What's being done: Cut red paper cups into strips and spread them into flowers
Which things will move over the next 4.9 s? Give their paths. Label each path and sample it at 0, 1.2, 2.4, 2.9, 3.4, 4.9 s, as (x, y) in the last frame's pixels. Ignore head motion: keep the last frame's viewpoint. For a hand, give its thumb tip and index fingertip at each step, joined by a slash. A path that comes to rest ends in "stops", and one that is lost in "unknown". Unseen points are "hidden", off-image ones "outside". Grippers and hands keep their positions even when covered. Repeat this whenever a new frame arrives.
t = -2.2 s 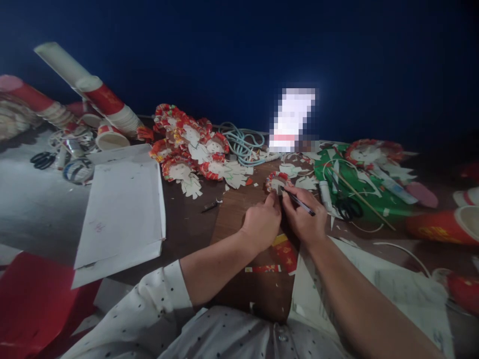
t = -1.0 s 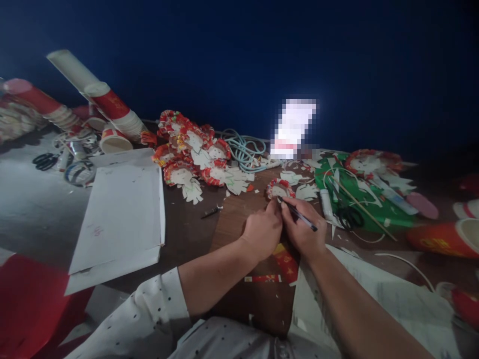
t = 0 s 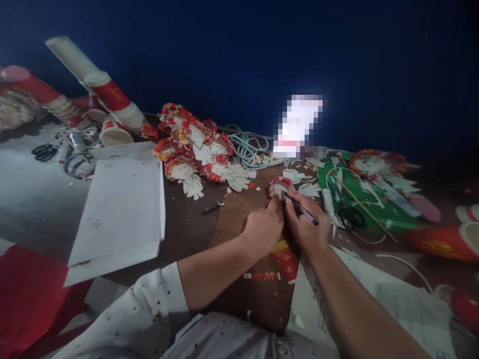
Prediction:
black pen with clear barrel: (302, 208) (297, 208) (297, 208) (298, 208) (298, 208) (313, 212)
right hand: (290, 201)/(288, 193) (286, 202)/(283, 194) (285, 202)/(282, 193) (285, 201)/(282, 193) (285, 201)/(282, 193) (298, 198)/(298, 189)

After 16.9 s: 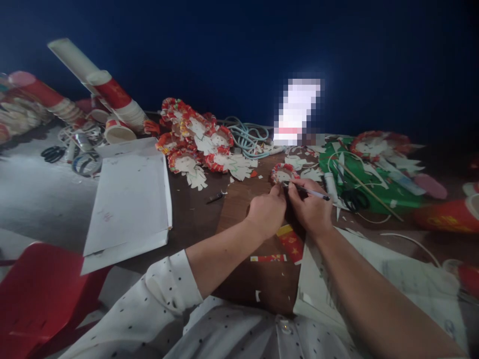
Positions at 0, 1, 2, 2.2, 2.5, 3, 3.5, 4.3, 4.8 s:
black pen with clear barrel: (308, 192) (307, 192) (318, 191) (323, 186) (314, 185) (305, 192) (296, 190) hidden hidden
red and white paper-cup flower doll: (284, 176) (284, 175) (285, 176) (289, 176) (286, 177) (288, 177) (285, 168) (293, 152) (291, 148)
left hand: (278, 202)/(283, 191) (278, 202)/(283, 191) (281, 203)/(286, 192) (280, 189)/(286, 169) (278, 188)/(268, 164) (281, 183)/(273, 164) (277, 162)/(270, 148) (283, 152)/(275, 139) (293, 153)/(287, 151)
right hand: (292, 185)/(289, 181) (291, 185)/(289, 180) (313, 180)/(318, 161) (319, 179)/(324, 159) (316, 183)/(315, 164) (315, 183)/(308, 171) (318, 180)/(321, 158) (299, 155)/(298, 153) (295, 154)/(295, 150)

